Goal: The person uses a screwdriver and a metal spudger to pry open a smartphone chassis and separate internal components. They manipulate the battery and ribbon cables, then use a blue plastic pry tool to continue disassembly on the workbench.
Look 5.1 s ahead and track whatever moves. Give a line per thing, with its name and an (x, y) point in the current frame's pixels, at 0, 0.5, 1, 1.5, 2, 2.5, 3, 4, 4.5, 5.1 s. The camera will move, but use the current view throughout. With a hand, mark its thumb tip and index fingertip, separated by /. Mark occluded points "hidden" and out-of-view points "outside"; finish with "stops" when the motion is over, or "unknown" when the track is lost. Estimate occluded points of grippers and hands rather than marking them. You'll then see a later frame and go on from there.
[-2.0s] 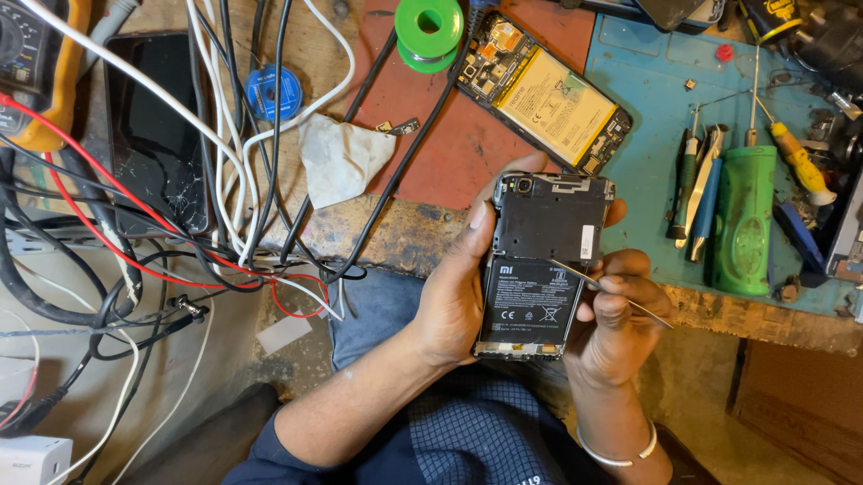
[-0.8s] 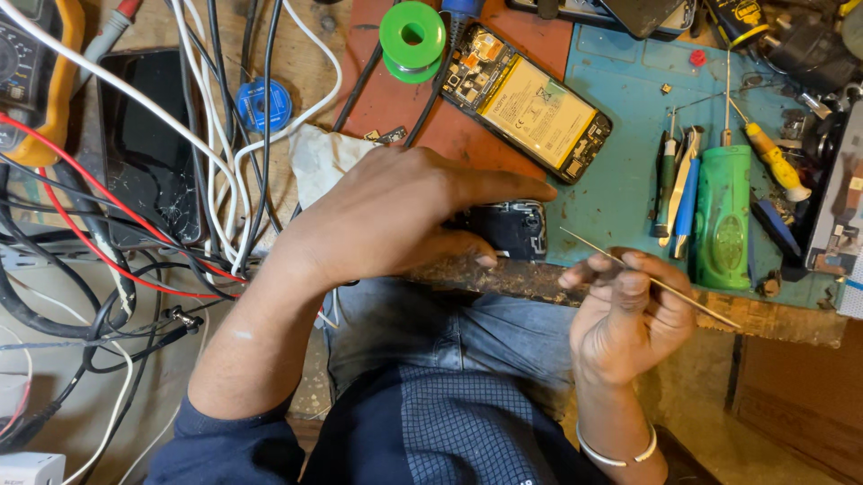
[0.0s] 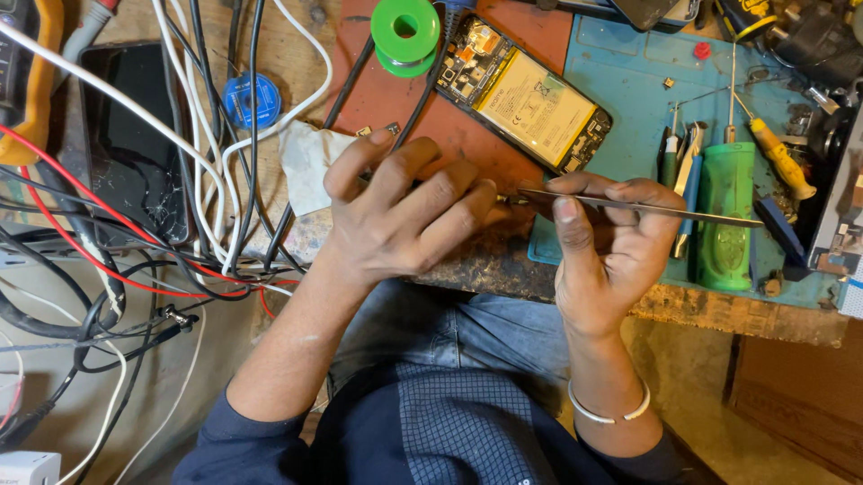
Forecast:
opened Mi smartphone with black battery: (502, 198) (466, 178) (467, 178) (465, 182) (466, 179) (468, 177) (465, 178) (493, 194) (494, 187) (486, 193)
flat metal spudger: (639, 207) (650, 216) (651, 230) (650, 253) (629, 233) (618, 252) (636, 185) (664, 166) (675, 171) (653, 270)
left hand: (473, 194)/(484, 181) (488, 205)/(471, 186) (486, 208)/(466, 183) (489, 220)/(468, 191) (493, 220)/(469, 191) (495, 218)/(470, 190) (495, 222)/(476, 191) (516, 218)/(475, 183) (521, 215)/(478, 174) (515, 222)/(469, 183)
right hand: (568, 201)/(615, 199) (568, 200)/(620, 200) (565, 205)/(622, 202) (555, 218)/(611, 216) (554, 212)/(606, 205) (545, 212)/(594, 217) (557, 194)/(595, 185) (583, 186)/(625, 159) (595, 178)/(635, 161) (565, 224)/(617, 221)

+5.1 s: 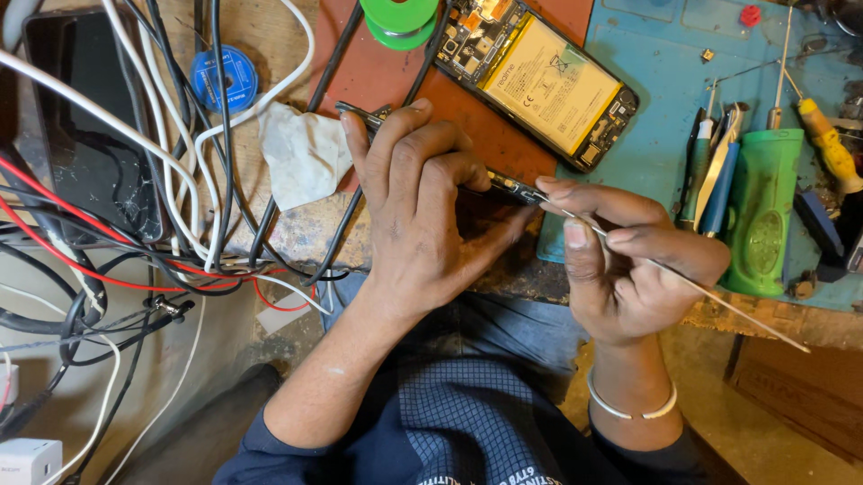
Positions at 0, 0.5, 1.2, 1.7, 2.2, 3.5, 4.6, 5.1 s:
opened Mi smartphone with black battery: (492, 179) (492, 187) (502, 178) (502, 182) (504, 180) (509, 182) (454, 114) (437, 89)
flat metal spudger: (674, 273) (687, 165) (639, 314) (689, 164) (684, 260) (673, 162) hidden (582, 165)
left hand: (522, 211)/(474, 169) (523, 213)/(473, 174) (528, 209)/(482, 168) (526, 215)/(482, 166) (529, 212)/(483, 164) (527, 211)/(488, 172) (446, 110)/(469, 48) (412, 102)/(408, 32)
right hand: (578, 218)/(636, 217) (590, 190)/(643, 169) (564, 231)/(615, 247) (603, 179)/(655, 164) (596, 210)/(645, 210) (601, 177)/(640, 159) (544, 196)/(597, 222) (484, 194)/(546, 204)

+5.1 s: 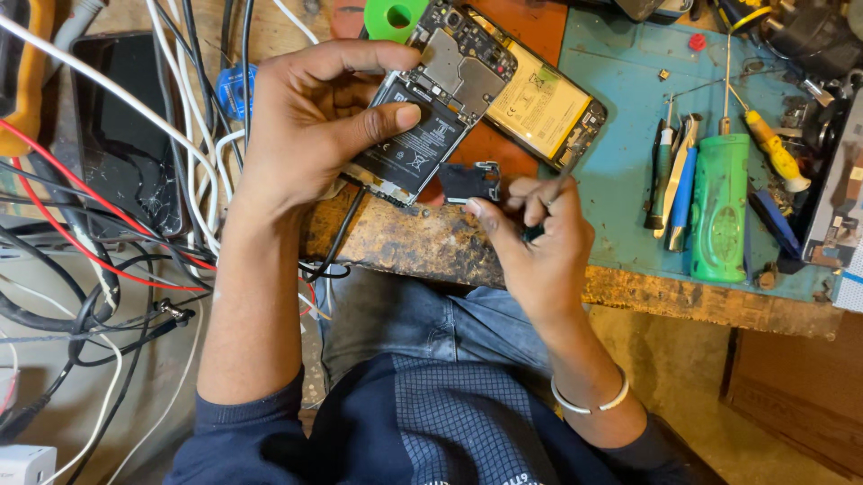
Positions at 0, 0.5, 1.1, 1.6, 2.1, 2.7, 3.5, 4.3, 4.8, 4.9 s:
opened Mi smartphone with black battery: (431, 105) (448, 182) (469, 186) (481, 196) (497, 205) (505, 222) (505, 223) (491, 221) (482, 221) (481, 221)
flat metal spudger: (564, 175) (799, 37) (685, 116) (606, 170) (638, 212) (658, 302) (663, 293) (649, 268) (637, 249) (640, 242)
black plastic motherboard cover: (469, 182) (684, 4) hidden hidden hidden hidden hidden hidden hidden hidden
left hand: (409, 117)/(406, 56) (439, 186)/(420, 112) (462, 202)/(455, 136) (469, 216)/(457, 144) (449, 198)/(460, 165) (450, 207)/(460, 183) (450, 209)/(458, 196) (440, 203)/(443, 208) (432, 200)/(430, 213) (432, 201)/(439, 210)
right hand: (475, 203)/(533, 211) (716, 66)/(769, 51) (668, 14)/(689, 6) (509, 228)/(563, 220) (521, 234)/(575, 245) (527, 262)/(585, 279) (529, 261)/(588, 276) (522, 256)/(580, 264) (516, 250)/(571, 258) (517, 246)/(570, 254)

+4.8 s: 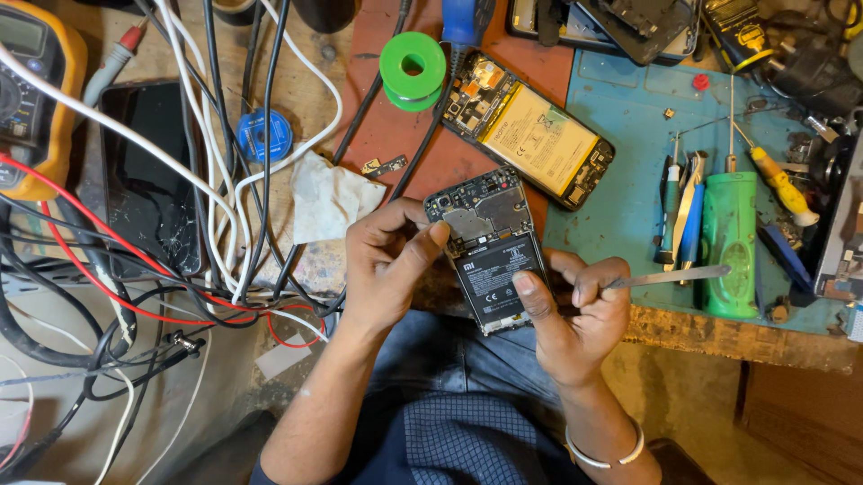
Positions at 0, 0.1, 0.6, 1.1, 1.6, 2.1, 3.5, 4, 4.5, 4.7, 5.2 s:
opened Mi smartphone with black battery: (491, 251) (490, 250) (471, 250) (462, 244) (467, 227) (468, 218) (483, 201) (492, 226) (496, 233) (492, 229) (481, 208)
flat metal spudger: (647, 279) (650, 272) (626, 266) (620, 265) (620, 255) (630, 240) (622, 298) (648, 361) (642, 379) (647, 363) (650, 307)
left hand: (442, 230)/(439, 242) (441, 232)/(448, 240) (421, 228)/(422, 258) (410, 225)/(413, 249) (407, 207)/(419, 226) (403, 191)/(422, 207) (466, 234)/(437, 187) (479, 263)/(455, 198) (472, 269)/(459, 211) (461, 244)/(448, 198) (460, 237)/(434, 183)
right hand: (525, 279)/(581, 286) (526, 275)/(580, 282) (510, 278)/(563, 281) (517, 276)/(561, 282) (513, 263)/(562, 270) (522, 249)/(572, 258) (475, 280)/(564, 269) (478, 305)/(577, 302) (479, 308)/(575, 310) (477, 303)/(574, 301) (483, 286)/(582, 274)

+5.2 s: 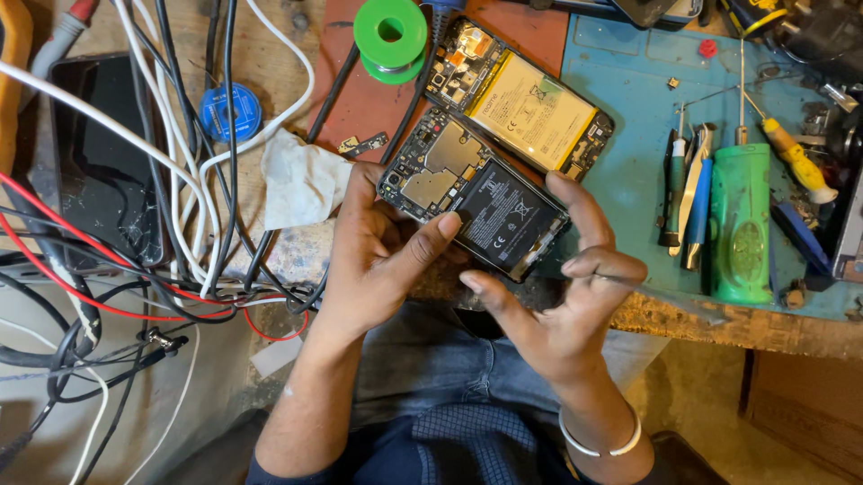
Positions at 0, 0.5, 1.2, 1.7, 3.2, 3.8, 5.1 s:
opened Mi smartphone with black battery: (472, 193) (483, 202) (503, 212) (504, 212) (465, 222) (472, 212) (480, 212)
flat metal spudger: (654, 294) (704, 280) (656, 318) (648, 324) (618, 247) (778, 285) (794, 187)
left hand: (450, 224)/(422, 167) (456, 230)/(422, 193) (466, 251)/(451, 200) (457, 253)/(450, 190) (406, 252)/(335, 137) (464, 262)/(408, 142) (468, 280)/(421, 190)
right hand: (475, 276)/(580, 260) (513, 278)/(623, 246) (495, 285)/(595, 273) (495, 285)/(592, 277) (466, 276)/(559, 249) (717, 280)/(700, 285) (560, 260)/(579, 261)

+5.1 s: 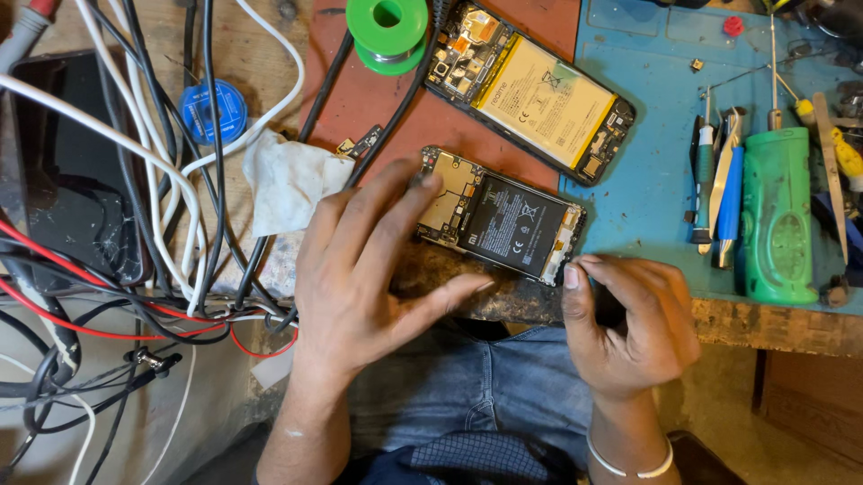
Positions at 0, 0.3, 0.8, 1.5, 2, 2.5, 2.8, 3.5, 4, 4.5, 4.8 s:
blue-handled brush and pry tool: (729, 193) (729, 193) (729, 193) (729, 193) (729, 193) (730, 191) (803, 233) (639, 373) (640, 385) (640, 383) (662, 389)
curved metal tweezers: (719, 179) (719, 179) (719, 179) (719, 179) (719, 179) (713, 177) (700, 185) stops
slim dark green precision screwdriver: (704, 172) (704, 172) (704, 172) (704, 172) (704, 172) (698, 170) (645, 174) stops
left hand: (478, 286)/(425, 192) (529, 372)/(513, 364) (519, 301)/(508, 301) (525, 284)/(517, 280) (524, 283)/(519, 277) (542, 297)/(540, 287) (586, 331)/(594, 318) (565, 363)/(601, 367) (541, 330)/(562, 361) (526, 309)/(581, 349) (566, 364)/(566, 350)
right hand: (574, 262)/(595, 262) (568, 426)/(550, 378) (391, 451)/(375, 362) (509, 290)/(521, 264) (716, 262)/(734, 250) (718, 240)/(757, 214) (778, 275)/(810, 258) (673, 367)/(662, 332) (682, 385)/(632, 358) (661, 384)/(632, 349) (656, 388)/(641, 352)

